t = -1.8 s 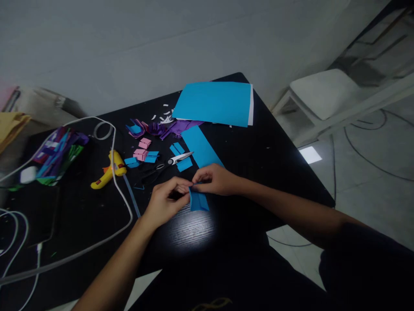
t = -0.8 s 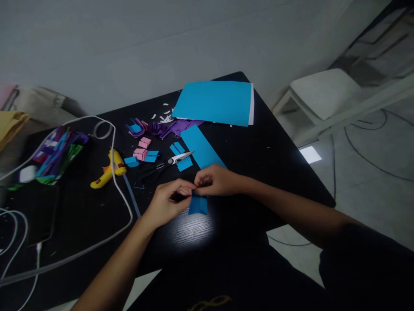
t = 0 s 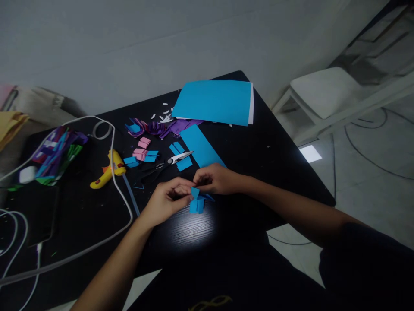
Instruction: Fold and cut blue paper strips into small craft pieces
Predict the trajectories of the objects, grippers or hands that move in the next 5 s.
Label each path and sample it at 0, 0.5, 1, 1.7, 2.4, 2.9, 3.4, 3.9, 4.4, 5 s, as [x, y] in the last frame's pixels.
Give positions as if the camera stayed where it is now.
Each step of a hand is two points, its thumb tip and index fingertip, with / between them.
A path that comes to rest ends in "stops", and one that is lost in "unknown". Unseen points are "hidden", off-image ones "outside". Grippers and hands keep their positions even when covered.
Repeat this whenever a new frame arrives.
creased blue paper strip: [197, 200] [197, 202] [194, 193] [200, 198] [184, 198] [196, 196] [196, 190] [196, 191] [199, 191] [198, 194]
left hand: [194, 198]/[195, 188] [195, 200]/[196, 190] [191, 192]/[191, 182] [188, 191]/[192, 184] [189, 192]/[189, 191] [190, 193]/[190, 191] [182, 189]/[189, 192] [189, 184]/[188, 192] [189, 183]/[184, 184] [191, 191]/[189, 188]
right hand: [192, 194]/[196, 189] [193, 197]/[192, 186] [194, 184]/[191, 179] [194, 183]/[194, 179] [197, 195]/[189, 193] [196, 196]/[199, 190] [198, 189]/[202, 185] [194, 190]/[197, 185] [193, 194]/[194, 187] [194, 192]/[192, 188]

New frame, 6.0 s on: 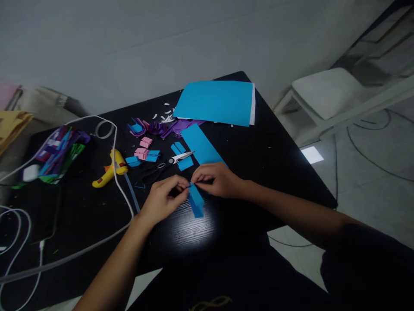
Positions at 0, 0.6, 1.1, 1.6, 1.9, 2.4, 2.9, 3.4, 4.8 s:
creased blue paper strip: [196, 199] [188, 197] [187, 198] [189, 195] [193, 199] [195, 200] [194, 200] [195, 199] [194, 202]
left hand: [188, 189]/[189, 188] [188, 190]/[187, 189] [188, 190]/[189, 189] [188, 187]/[187, 185] [188, 188]/[187, 186] [190, 194]/[190, 190] [191, 193]/[190, 190] [189, 191]/[188, 189] [190, 195]/[189, 198]
right hand: [194, 186]/[193, 185] [194, 189]/[189, 186] [193, 190]/[190, 188] [193, 192]/[190, 184] [195, 193]/[185, 191] [195, 197]/[191, 191] stops

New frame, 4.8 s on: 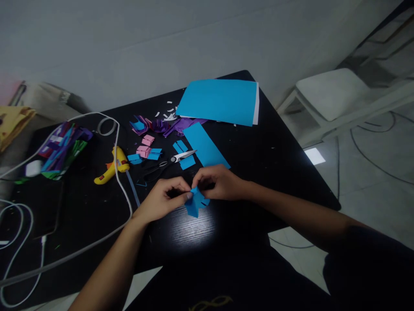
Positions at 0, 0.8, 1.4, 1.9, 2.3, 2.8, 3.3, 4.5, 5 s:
creased blue paper strip: [196, 201] [196, 203] [194, 210] [195, 208] [194, 200] [196, 189] [194, 186] [189, 172] [188, 174]
left hand: [192, 194]/[191, 197] [191, 195]/[190, 199] [194, 199]/[192, 202] [192, 200]/[192, 202] [188, 191]/[189, 196] [187, 196]/[192, 182] [188, 188]/[186, 186] [186, 180]/[185, 176] [188, 178]/[187, 181]
right hand: [196, 199]/[194, 190] [195, 200]/[192, 192] [196, 203]/[191, 200] [196, 203]/[192, 198] [195, 200]/[193, 192] [195, 189]/[195, 181] [195, 188]/[199, 182] [194, 183]/[195, 175] [194, 184]/[197, 177]

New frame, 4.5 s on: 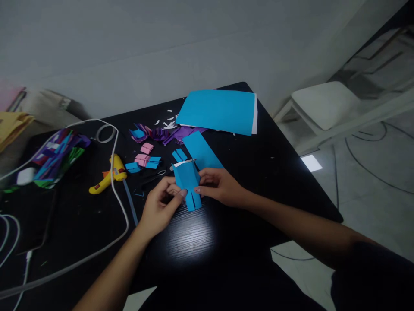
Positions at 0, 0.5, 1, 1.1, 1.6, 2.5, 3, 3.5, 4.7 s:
left hand: [186, 191]/[184, 187] [187, 189]/[186, 191] [190, 188]/[189, 194] [190, 188]/[189, 194] [191, 189]/[189, 192] [192, 191]/[187, 193] [193, 194]/[188, 193] [192, 194]/[183, 193] [192, 188]/[187, 200]
right hand: [193, 194]/[195, 185] [193, 195]/[196, 187] [190, 192]/[195, 187] [190, 192]/[195, 186] [192, 185]/[197, 185] [192, 186]/[198, 184] [193, 194]/[200, 184] stops

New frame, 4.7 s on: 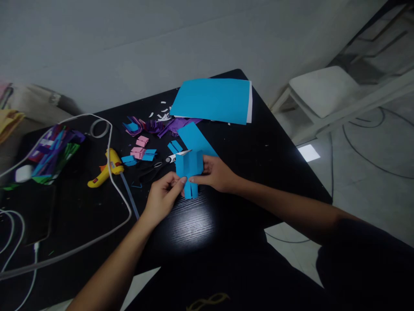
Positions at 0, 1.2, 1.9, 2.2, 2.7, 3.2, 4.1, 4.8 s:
creased blue paper strip: [190, 172] [184, 173] [183, 173] [183, 170] [184, 168] [183, 172] [191, 187] [192, 188]
left hand: [188, 178]/[183, 189] [188, 180]/[185, 185] [190, 182]/[188, 191] [189, 181]/[187, 186] [184, 180]/[180, 187] [165, 171]/[165, 167] [186, 180]/[184, 181] [181, 180]/[178, 185]
right hand: [189, 183]/[190, 169] [187, 181]/[191, 171] [187, 181]/[193, 174] [186, 181]/[198, 179] [186, 180]/[197, 180] [190, 180]/[196, 174] [190, 183]/[192, 168] [192, 183]/[192, 170]

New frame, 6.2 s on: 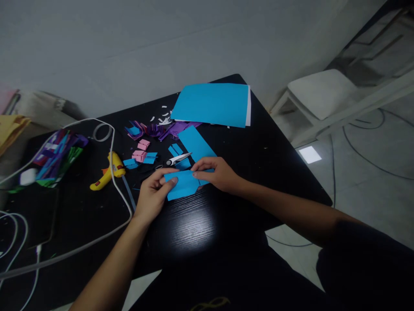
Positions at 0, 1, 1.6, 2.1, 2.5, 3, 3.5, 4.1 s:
creased blue paper strip: [186, 183] [187, 184] [188, 184] [191, 186] [192, 186] [194, 181] [190, 179] [190, 181]
left hand: [179, 179]/[178, 174] [179, 180]/[180, 179] [180, 186]/[181, 184] [186, 183]/[186, 183] [186, 183]/[186, 185] [185, 181]/[184, 186] [175, 175]/[174, 180] [175, 176]/[174, 181]
right hand: [191, 176]/[191, 173] [193, 175]/[190, 174] [189, 179]/[190, 176] [188, 184]/[190, 175] [189, 181]/[191, 173] [191, 175]/[195, 164] [193, 172]/[196, 163] [191, 174]/[192, 172]

